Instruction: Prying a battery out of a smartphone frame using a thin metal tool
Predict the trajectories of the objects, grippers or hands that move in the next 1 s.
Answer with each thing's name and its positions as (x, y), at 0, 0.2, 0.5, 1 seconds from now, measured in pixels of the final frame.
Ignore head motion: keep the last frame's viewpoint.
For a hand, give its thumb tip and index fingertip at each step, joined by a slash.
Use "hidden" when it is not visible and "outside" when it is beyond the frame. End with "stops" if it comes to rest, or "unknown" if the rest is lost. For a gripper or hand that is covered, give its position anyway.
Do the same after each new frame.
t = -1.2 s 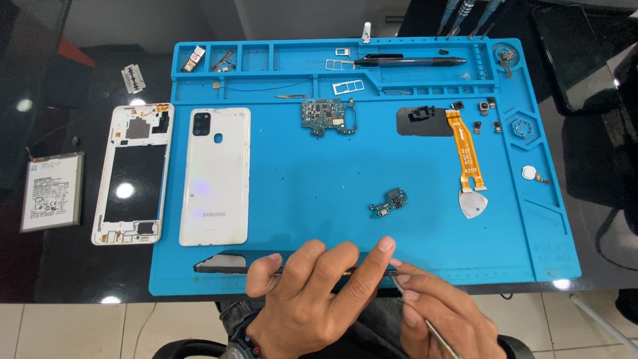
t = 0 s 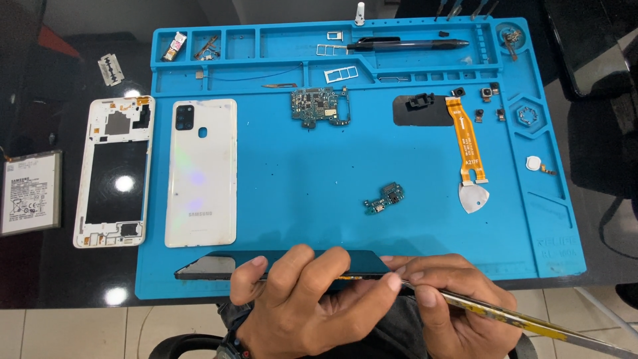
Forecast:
black smartphone frame with screen: (282, 266) (285, 265) (281, 263) (293, 248)
thin metal pry tool with yellow handle: (508, 318) (510, 315) (516, 311) (394, 309)
left hand: (376, 285)/(385, 282) (367, 277)/(370, 297) (368, 273)/(363, 294) (381, 290)/(367, 291)
right hand: (424, 285)/(416, 281) (423, 283)/(413, 281) (436, 288)/(422, 283) (370, 273)/(373, 239)

